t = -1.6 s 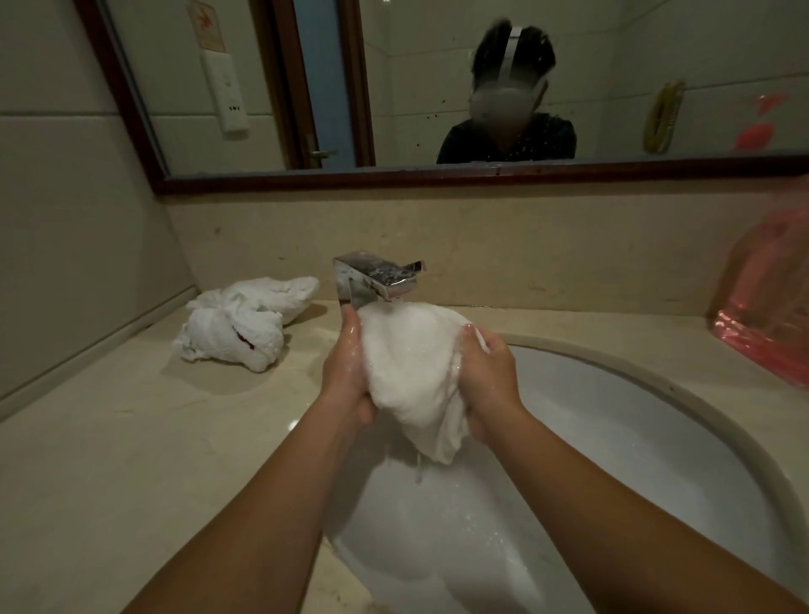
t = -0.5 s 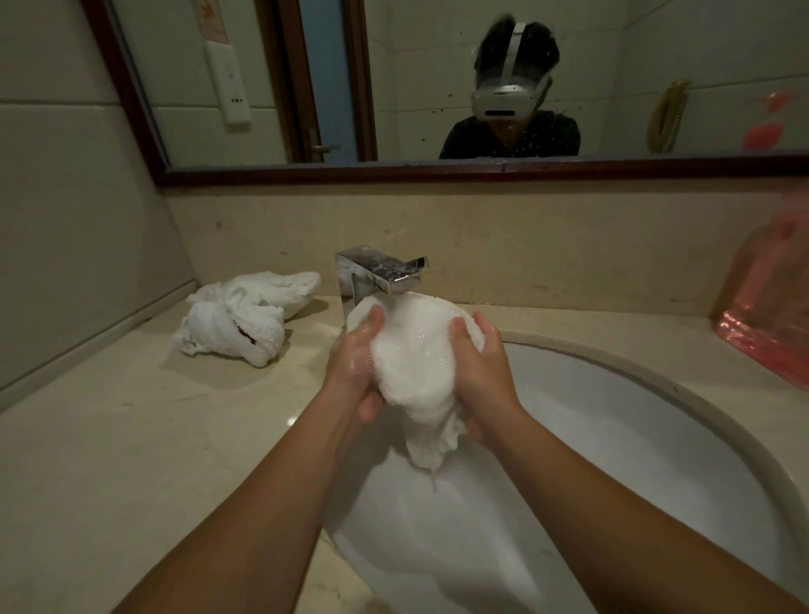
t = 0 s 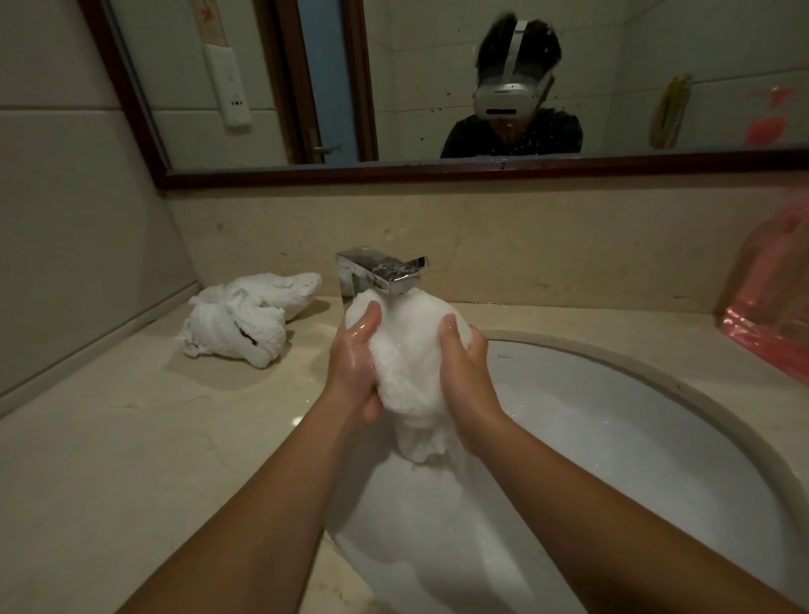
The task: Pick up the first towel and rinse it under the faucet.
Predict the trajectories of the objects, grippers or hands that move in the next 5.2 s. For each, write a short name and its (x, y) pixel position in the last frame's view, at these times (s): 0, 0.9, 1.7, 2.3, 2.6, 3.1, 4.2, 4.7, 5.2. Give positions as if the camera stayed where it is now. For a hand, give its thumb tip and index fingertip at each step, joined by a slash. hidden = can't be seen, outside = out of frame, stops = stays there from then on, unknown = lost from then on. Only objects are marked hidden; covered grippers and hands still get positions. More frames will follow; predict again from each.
left hand: (383, 300)/(401, 312) (373, 297)/(416, 312) (371, 299)/(417, 312) (371, 300)/(415, 313) (373, 302)/(417, 315) (372, 302)/(413, 316) (373, 304)/(418, 319) (372, 304)/(416, 319) (372, 302)/(408, 314)
right hand: (448, 308)/(460, 319) (459, 320)/(458, 313) stops

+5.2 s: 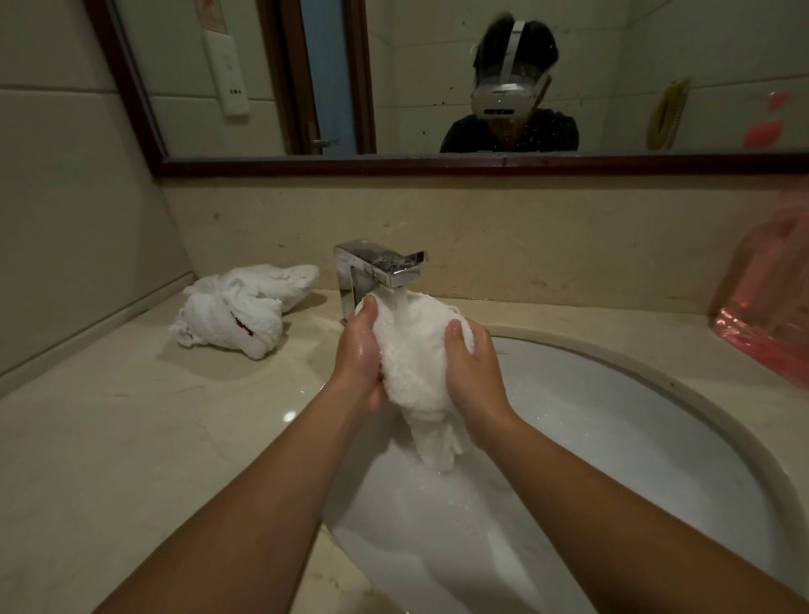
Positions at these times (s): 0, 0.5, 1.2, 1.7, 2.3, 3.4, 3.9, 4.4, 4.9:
left hand: (371, 295)/(406, 308) (380, 279)/(401, 307) (357, 297)/(389, 330) (366, 282)/(436, 324) (382, 305)/(402, 339) (337, 289)/(380, 323) (346, 278)/(395, 309) (372, 292)/(434, 328) (321, 289)/(371, 318)
right hand: (456, 315)/(457, 314) (438, 307)/(437, 323) (450, 310)/(459, 311) (408, 314)/(432, 314) (463, 333)/(425, 335) (458, 315)/(437, 323) (421, 307)/(417, 319) (448, 316)/(448, 315) (438, 313)/(419, 325)

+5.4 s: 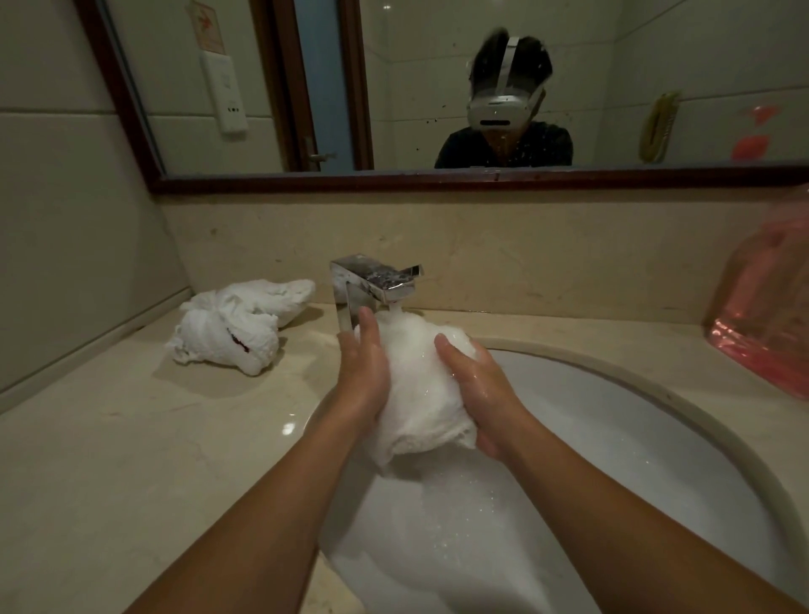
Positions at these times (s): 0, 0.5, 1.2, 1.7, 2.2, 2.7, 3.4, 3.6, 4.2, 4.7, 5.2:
wet white towel: (418, 386) (414, 388) (411, 391) (421, 394) (435, 383) (417, 381) (422, 386) (411, 378) (432, 386) (426, 397) (444, 365)
left hand: (359, 301)/(370, 324) (373, 302)/(397, 325) (364, 304)/(418, 335) (358, 308)/(400, 343) (361, 297)/(381, 314) (330, 299)/(361, 341) (362, 295)/(395, 334) (333, 297)/(371, 332) (404, 300)/(429, 321) (388, 299)/(411, 346) (364, 306)/(438, 365)
right hand: (432, 336)/(430, 334) (449, 317)/(440, 326) (399, 323)/(415, 319) (447, 351)/(440, 345) (477, 363)/(453, 378) (481, 303)/(435, 327) (448, 314)/(449, 320) (440, 319)/(431, 329) (454, 304)/(447, 316) (455, 307)/(445, 342) (507, 330)/(486, 340)

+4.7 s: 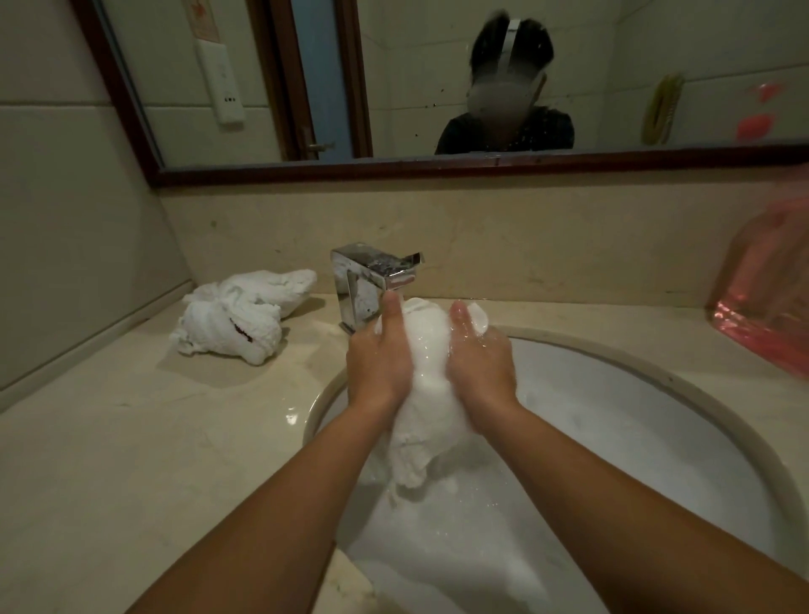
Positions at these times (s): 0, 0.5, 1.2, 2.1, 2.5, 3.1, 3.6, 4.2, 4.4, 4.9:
wet white towel: (429, 382) (446, 351) (406, 348) stops
left hand: (389, 286)/(413, 333) (366, 293)/(440, 351) (362, 280)/(366, 320) (352, 282)/(365, 298) (346, 281)/(370, 295) (345, 282)/(371, 294) (346, 286)/(374, 296) stops
right hand: (457, 292)/(447, 328) (509, 315)/(488, 326) (448, 304)/(417, 314) (452, 308)/(429, 317) (455, 299)/(435, 310) (457, 306)/(448, 307) (454, 301)/(441, 306) (456, 299)/(441, 301) (452, 301)/(446, 305) (454, 300)/(440, 304)

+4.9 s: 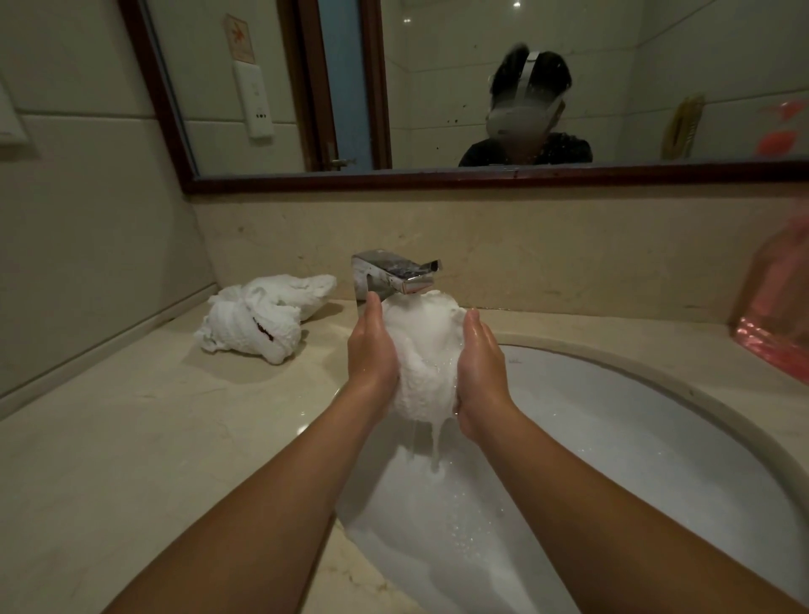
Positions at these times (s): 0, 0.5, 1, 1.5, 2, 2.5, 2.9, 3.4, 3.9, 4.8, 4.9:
wet white towel: (425, 354) (425, 354) (425, 355) (425, 355) (425, 355) (425, 356) (425, 356) (432, 357) (439, 357) (425, 365) (439, 363)
left hand: (368, 292)/(391, 304) (366, 291)/(393, 305) (365, 288)/(393, 305) (365, 291)/(396, 307) (364, 288)/(394, 309) (364, 290)/(392, 305) (362, 292)/(390, 307) (407, 284)/(424, 297) (441, 307)/(425, 307) (359, 294)/(401, 314) (371, 298)/(412, 313)
right hand: (471, 306)/(456, 311) (471, 307)/(456, 312) (469, 305)/(453, 313) (467, 307)/(448, 315) (469, 308)/(453, 315) (475, 305)/(457, 311) (473, 305)/(459, 313) (469, 301)/(464, 310) (449, 299)/(464, 310) (409, 304)/(427, 320) (432, 316)/(431, 339)

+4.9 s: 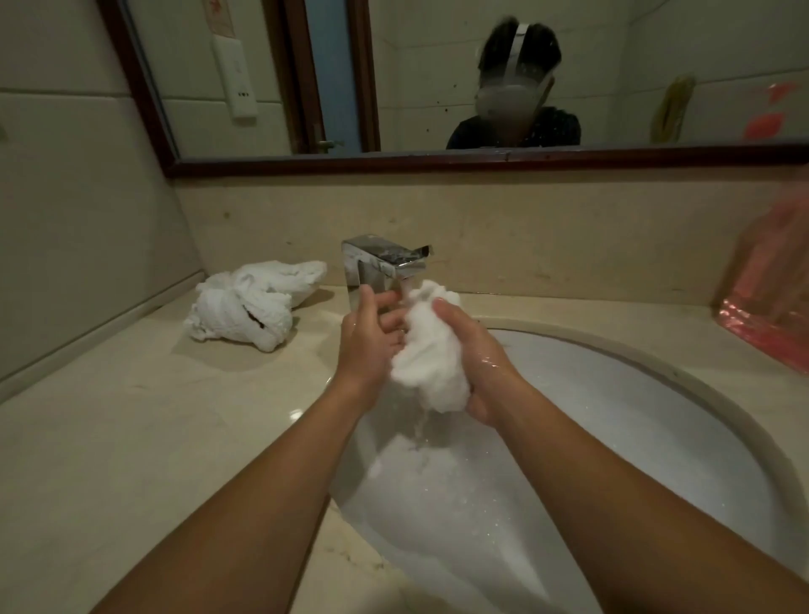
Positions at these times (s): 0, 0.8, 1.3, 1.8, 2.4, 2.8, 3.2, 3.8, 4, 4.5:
wet white towel: (430, 348) (443, 341) (430, 341) (427, 339) (413, 344) (420, 340) (419, 351) (420, 335) stops
left hand: (362, 285)/(402, 299) (374, 264)/(396, 317) (348, 262)/(355, 300) (371, 270)/(395, 298) (342, 267)/(357, 296) (376, 275)/(412, 303) (383, 278)/(414, 318) (345, 276)/(384, 299) (333, 274)/(373, 290) (379, 271)/(378, 280)
right hand: (423, 302)/(422, 325) (472, 290)/(435, 314) (477, 274)/(431, 305) (458, 277)/(452, 267) (474, 302)/(411, 338) (445, 288)/(431, 298) (439, 283)/(426, 321) (469, 282)/(454, 302) (475, 289)/(471, 302) (439, 296)/(442, 305)

